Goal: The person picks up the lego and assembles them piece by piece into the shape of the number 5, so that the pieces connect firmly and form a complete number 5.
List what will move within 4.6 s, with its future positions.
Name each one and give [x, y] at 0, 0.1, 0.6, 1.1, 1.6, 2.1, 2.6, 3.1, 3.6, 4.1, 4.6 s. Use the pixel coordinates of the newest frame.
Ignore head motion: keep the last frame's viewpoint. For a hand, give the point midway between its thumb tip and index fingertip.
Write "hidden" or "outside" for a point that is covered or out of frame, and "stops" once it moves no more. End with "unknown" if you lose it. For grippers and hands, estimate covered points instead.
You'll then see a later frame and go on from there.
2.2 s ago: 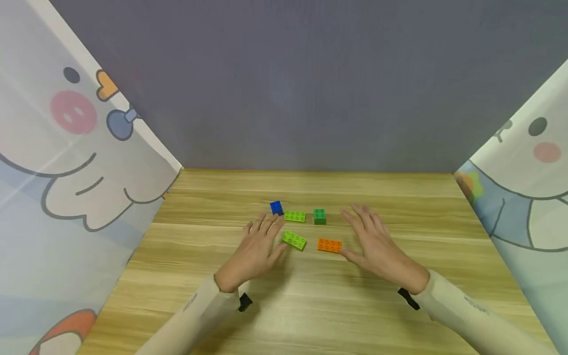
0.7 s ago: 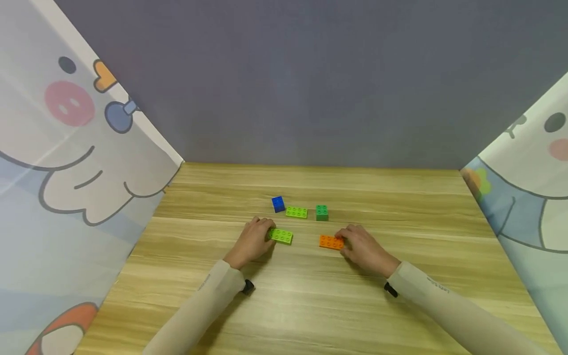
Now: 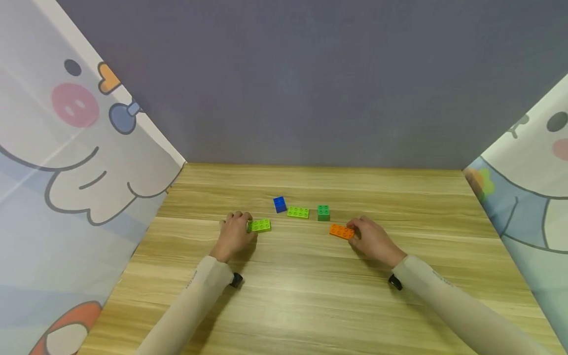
long lime green lego brick: [298, 212] [298, 212] [298, 212] [300, 212] [300, 221] [307, 237] [306, 243] stops
left hand: [251, 229] [252, 227] [281, 222] [298, 226] [297, 236] [298, 252] [298, 250] [297, 251] [298, 252] [297, 247] [304, 232]
right hand: [351, 237] [351, 237] [350, 236] [347, 234] [339, 242] [320, 251] [313, 248] [316, 252] [316, 251] [315, 246] [323, 230]

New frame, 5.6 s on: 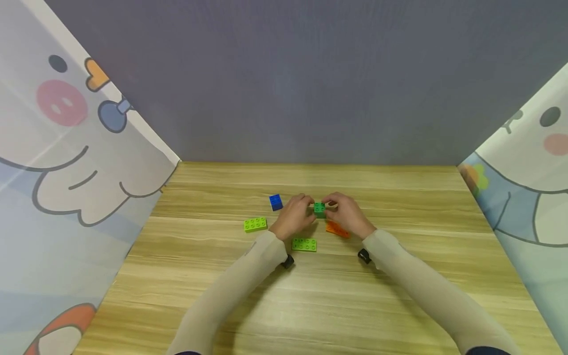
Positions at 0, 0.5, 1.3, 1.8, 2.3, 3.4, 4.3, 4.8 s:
square green lego brick: [319, 210] [319, 210] [312, 209] [307, 215] [305, 220] [300, 235] [310, 242] [310, 243]
left hand: [315, 212] [316, 212] [308, 213] [302, 220] [301, 226] [297, 240] [308, 246] [308, 248]
right hand: [324, 209] [323, 209] [315, 211] [309, 217] [307, 223] [302, 238] [313, 244] [314, 246]

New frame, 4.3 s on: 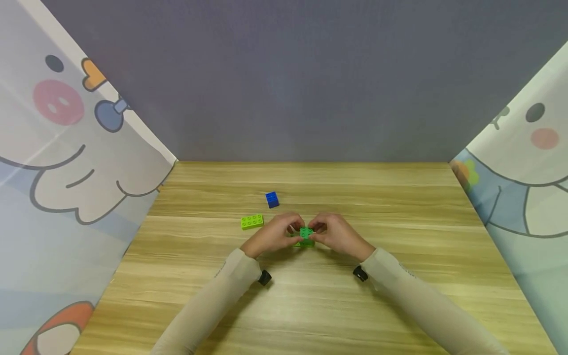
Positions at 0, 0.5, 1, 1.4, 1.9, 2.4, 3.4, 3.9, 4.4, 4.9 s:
long lime green lego brick: [252, 222] [252, 222] [252, 222] [252, 222] [252, 222] [252, 222] [253, 218] [257, 218] [272, 211] [289, 215]
square green lego brick: [305, 235] [306, 236] [304, 235] [304, 237] [306, 226] [305, 223] [308, 227] stops
left hand: [304, 239] [304, 241] [302, 242] [303, 243] [305, 233] [305, 227] [251, 223] [252, 224] [268, 217] [285, 221]
right hand: [309, 237] [310, 239] [308, 240] [308, 242] [309, 230] [309, 226] [320, 221] [321, 221] [310, 219] [302, 218]

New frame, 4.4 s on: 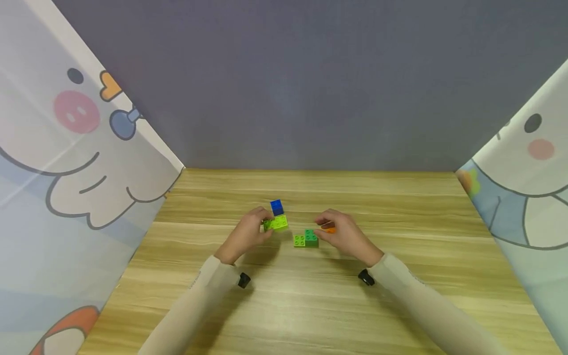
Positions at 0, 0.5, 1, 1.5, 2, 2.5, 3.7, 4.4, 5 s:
long lime green lego brick: [276, 223] [292, 228] [296, 229] [304, 228] [307, 229] [303, 232] stops
left hand: [271, 229] [288, 233] [292, 235] [295, 233] [297, 234] [294, 236] stops

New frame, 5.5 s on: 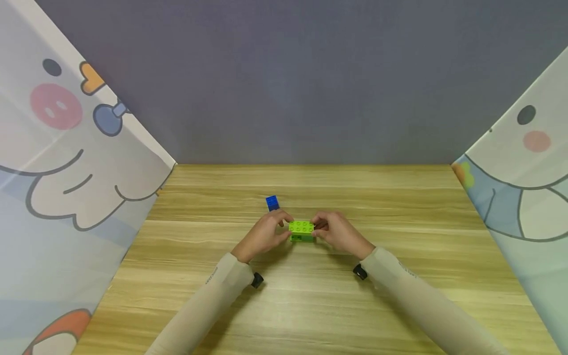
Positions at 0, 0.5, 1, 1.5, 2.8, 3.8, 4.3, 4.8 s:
square blue lego brick: [272, 202] [272, 202] [272, 202] [271, 200] [276, 201] [289, 212] [293, 220] [293, 219]
left hand: [292, 231] [292, 231] [283, 210] [272, 200] [273, 201] [285, 214] [292, 222] [293, 222]

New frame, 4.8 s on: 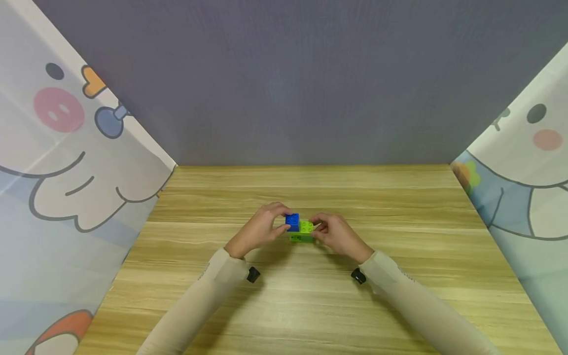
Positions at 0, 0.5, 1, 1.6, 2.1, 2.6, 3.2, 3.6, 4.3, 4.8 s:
long orange lego brick: hidden hidden hidden hidden hidden [331, 225] [334, 228] [331, 226] [316, 216] [305, 217]
left hand: [292, 224] [294, 223] [295, 225] [294, 226] [295, 226] [295, 225] [295, 222] [295, 220] [302, 215] [299, 219]

